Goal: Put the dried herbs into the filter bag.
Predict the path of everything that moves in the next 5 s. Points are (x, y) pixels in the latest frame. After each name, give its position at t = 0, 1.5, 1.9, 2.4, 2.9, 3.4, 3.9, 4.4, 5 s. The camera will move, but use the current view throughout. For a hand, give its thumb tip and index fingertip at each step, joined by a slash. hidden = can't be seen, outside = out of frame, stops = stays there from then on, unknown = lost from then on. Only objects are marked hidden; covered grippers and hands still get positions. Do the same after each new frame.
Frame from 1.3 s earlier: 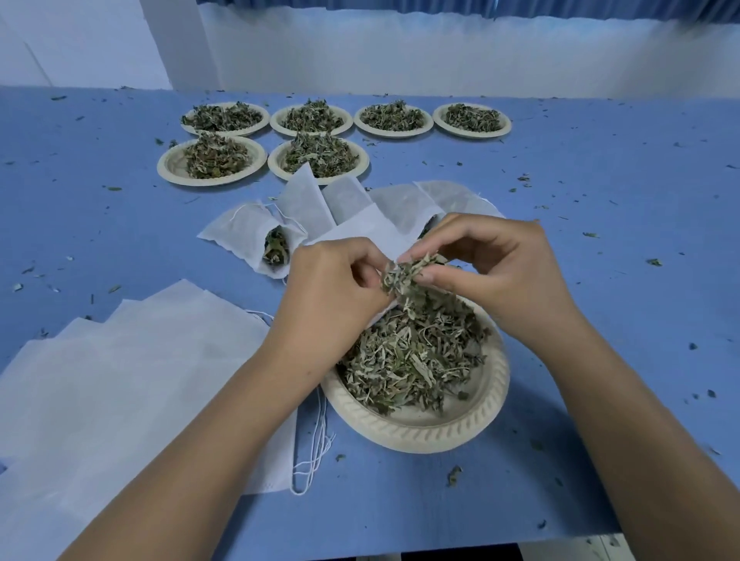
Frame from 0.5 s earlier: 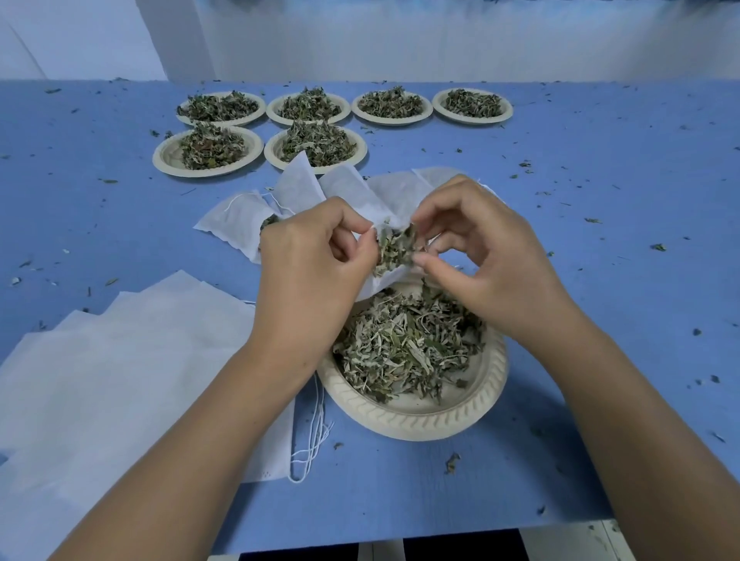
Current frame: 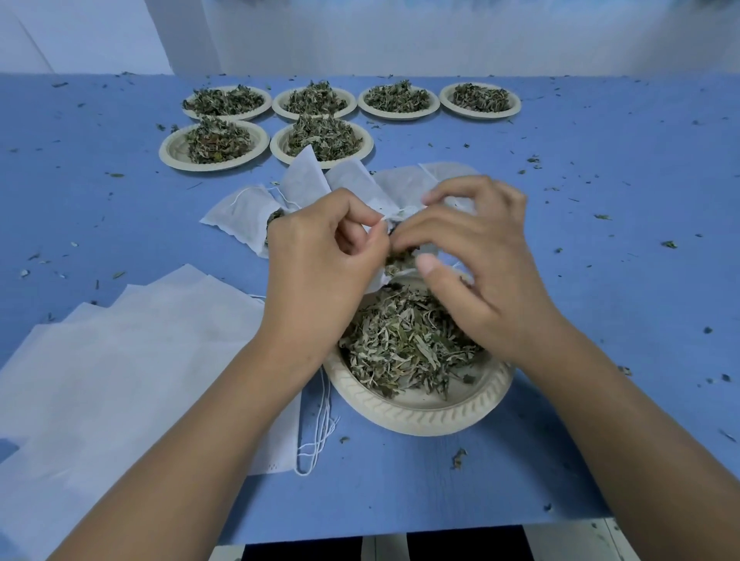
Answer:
white drawstring filter bag: (387, 252) (377, 232) (379, 232) (381, 231) (381, 230) (372, 224) (381, 250) (389, 264) (388, 264)
clump of dried herbs: hidden hidden hidden hidden (419, 300) (440, 306) (429, 227) (422, 250) (421, 259)
left hand: (382, 223)/(384, 233) (354, 199)/(357, 206) (358, 199)/(358, 208) (358, 199)/(358, 208) (357, 197)/(357, 207) (345, 193)/(348, 203) (372, 230)/(377, 234) (394, 225)/(392, 233) (382, 227)/(381, 236)
right hand: (422, 243)/(403, 258) (385, 349)/(372, 300) (402, 342)/(380, 306) (400, 335)/(363, 291) (403, 324)/(385, 292) (435, 319)/(400, 315) (429, 254)/(444, 222) (426, 256)/(412, 229) (396, 272)/(405, 237)

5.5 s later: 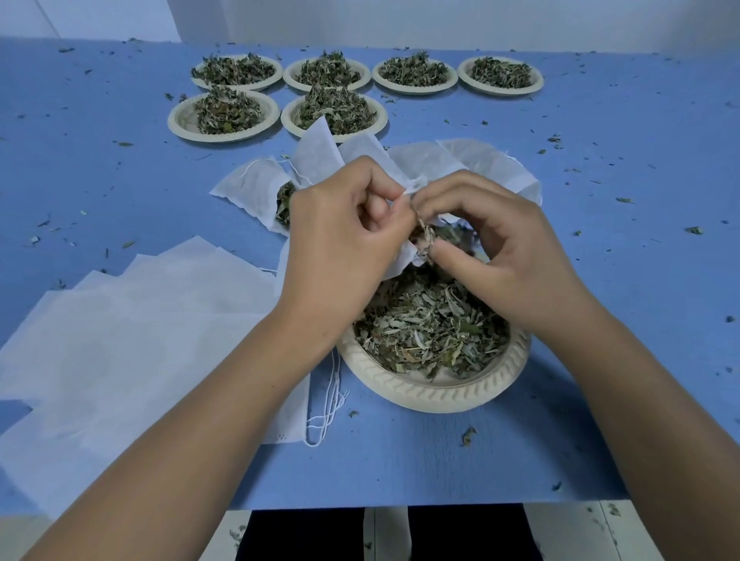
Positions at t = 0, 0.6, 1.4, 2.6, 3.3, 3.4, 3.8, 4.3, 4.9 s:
white drawstring filter bag: (407, 243) (410, 240) (359, 184) (397, 206) (399, 226) (402, 231) (392, 196) (401, 204) (402, 205)
small pinch of dried herbs: hidden hidden hidden (458, 176) (410, 216) hidden hidden hidden hidden
left hand: (403, 201)/(400, 210) (415, 197)/(414, 212) (327, 141)/(329, 156) (387, 186)/(387, 199) (399, 186)/(400, 194) (408, 188)/(406, 199) (370, 164)/(373, 174) (379, 170)/(381, 181) (381, 171)/(383, 182)
right hand: (426, 240)/(413, 222) (424, 244)/(418, 279) (426, 218)/(383, 223) (447, 194)/(473, 163) (424, 216)/(418, 209) (413, 222)/(413, 224) (445, 251)/(449, 236) (427, 270)/(417, 257) (399, 320)/(387, 307)

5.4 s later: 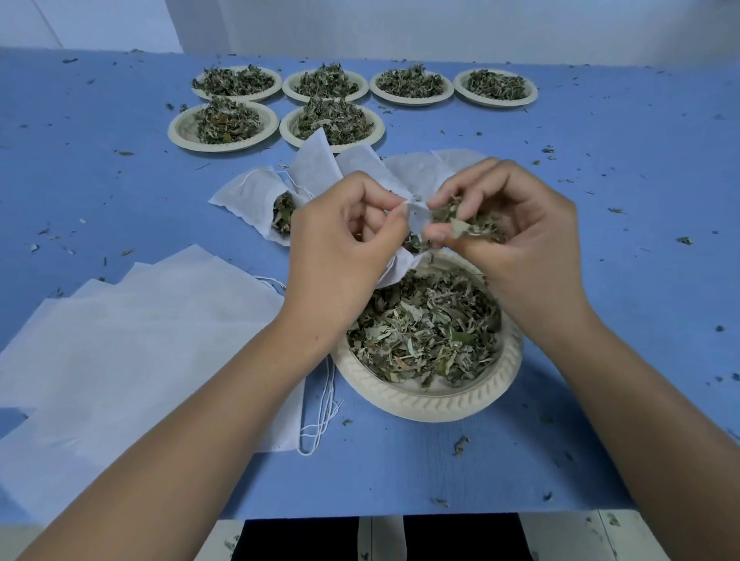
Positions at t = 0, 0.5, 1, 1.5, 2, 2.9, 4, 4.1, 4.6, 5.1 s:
white drawstring filter bag: (407, 238) (401, 246) (401, 247) (400, 241) (414, 246) (399, 222) (409, 250) (410, 251) (405, 239) (412, 239)
clump of dried herbs: (468, 222) (436, 237) (424, 241) (411, 235) hidden hidden hidden hidden hidden hidden
clump of dried herbs: hidden hidden hidden hidden hidden (417, 274) (424, 241) (422, 248) (417, 247) hidden
left hand: (404, 203)/(404, 215) (403, 206)/(404, 218) (400, 206)/(403, 218) (392, 201)/(395, 211) (414, 207)/(412, 217) (377, 182)/(379, 196) (408, 213)/(407, 220) (406, 209)/(406, 218) (401, 202)/(400, 208) (409, 204)/(408, 215)
right hand: (421, 233)/(457, 211) (416, 252)/(438, 222) (429, 256)/(444, 230) (467, 227)/(419, 226) (439, 256)/(418, 289) (424, 288)/(410, 277) (428, 241)/(421, 236) (426, 244)/(415, 236) (428, 238)/(414, 267) (413, 246)/(399, 278)

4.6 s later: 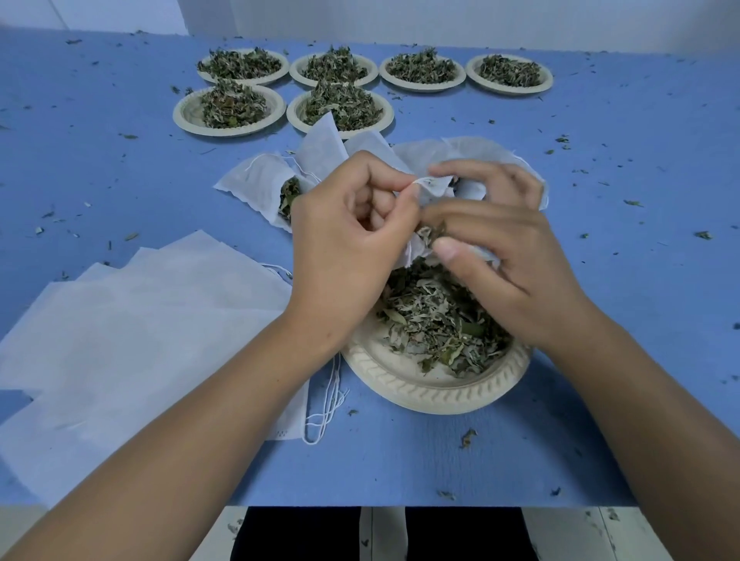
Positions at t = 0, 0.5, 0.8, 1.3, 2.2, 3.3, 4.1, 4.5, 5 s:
white drawstring filter bag: (416, 227) (423, 227) (423, 231) (421, 229) (418, 207) (417, 221) (422, 215) (417, 208) (430, 223)
clump of dried herbs: hidden hidden hidden hidden (440, 309) (435, 220) (424, 226) (420, 223) (431, 227)
left hand: (412, 188)/(411, 194) (421, 189)/(420, 201) (424, 189)/(422, 200) (422, 186)/(420, 197) (394, 166)/(397, 180) (409, 183)/(407, 197) (403, 178)/(404, 192) (391, 169)/(393, 181) (412, 183)/(410, 196)
right hand: (440, 226)/(424, 256) (424, 234)/(408, 267) (444, 220)/(417, 255) (446, 225)/(421, 267) (428, 331)/(410, 323) (440, 222)/(444, 204) (507, 191)/(436, 207) (425, 231)/(435, 225) (447, 203)/(464, 186)

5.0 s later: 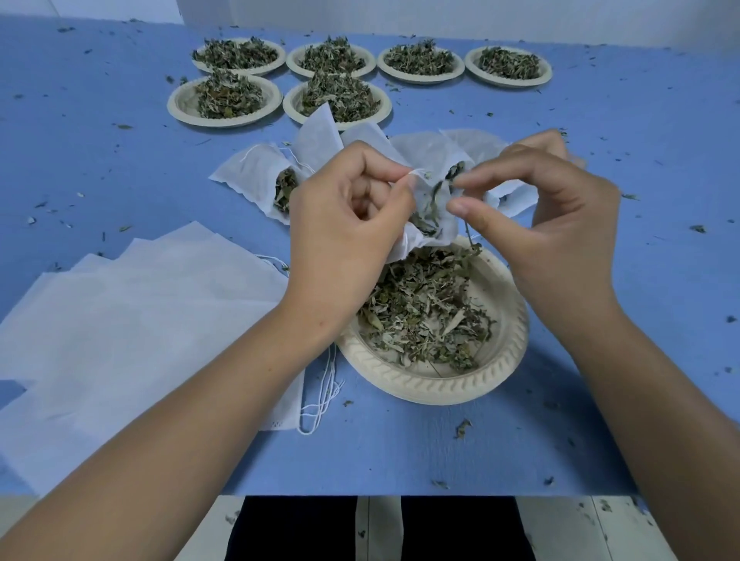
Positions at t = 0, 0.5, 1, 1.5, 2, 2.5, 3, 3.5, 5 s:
white drawstring filter bag: (425, 214) (409, 197) (421, 215) (419, 218) (429, 229) (428, 236) (413, 198) (414, 199) (419, 224)
clump of dried herbs: hidden hidden hidden hidden hidden hidden hidden (442, 289) (433, 216)
left hand: (408, 174)/(406, 186) (378, 156)/(379, 168) (401, 173)/(402, 187) (408, 177)/(407, 186) (414, 183)/(414, 194) (430, 195)/(425, 205) (383, 160)/(384, 172) (387, 160)/(386, 174) (413, 181)/(409, 193)
right hand: (443, 193)/(459, 175) (446, 211)/(444, 170) (447, 193)/(431, 194) (422, 217)/(428, 196) (417, 237)/(416, 204) (425, 233)/(419, 261) (428, 297)/(421, 286) (420, 313)/(413, 301) (429, 236)/(420, 239)

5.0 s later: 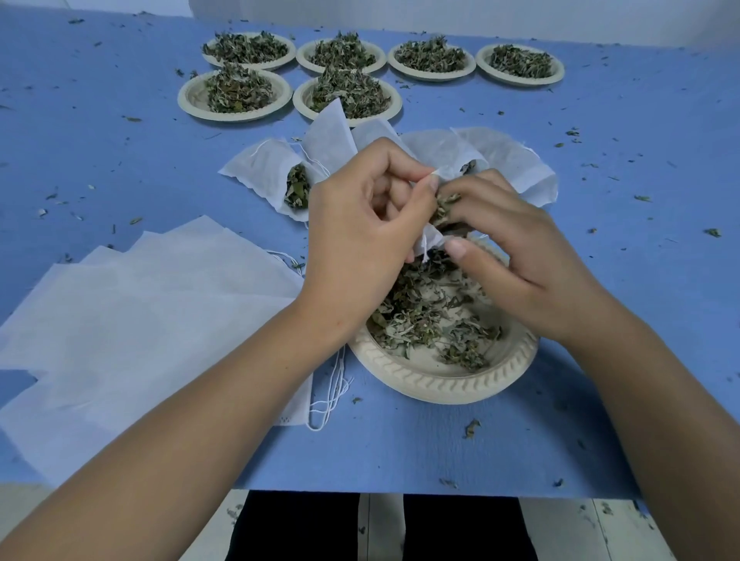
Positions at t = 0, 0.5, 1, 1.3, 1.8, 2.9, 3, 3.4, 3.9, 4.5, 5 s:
white drawstring filter bag: (432, 222) (431, 220) (436, 208) (448, 232) (448, 237) (423, 197) (424, 197) (427, 203) (439, 222) (433, 210) (432, 202)
clump of dried herbs: hidden hidden hidden hidden hidden (463, 286) (466, 285) (489, 227) (458, 217) (441, 227) (429, 216)
left hand: (427, 178)/(424, 191) (423, 179)/(422, 192) (416, 173)/(416, 185) (446, 193)/(444, 203) (452, 198)/(450, 211) (399, 152)/(400, 165) (399, 152)/(400, 165) (405, 161)/(407, 171) (435, 182)/(434, 194) (422, 172)/(424, 182) (415, 163)/(420, 171)
right hand: (443, 234)/(432, 237) (448, 218)/(451, 200) (487, 194)/(470, 191) (447, 206)/(445, 221) (444, 255)/(427, 267) (451, 311)/(426, 291) (450, 301)/(433, 291) (479, 240)/(473, 218) (449, 229)/(457, 193) (447, 216)/(449, 210) (457, 219)/(459, 197)

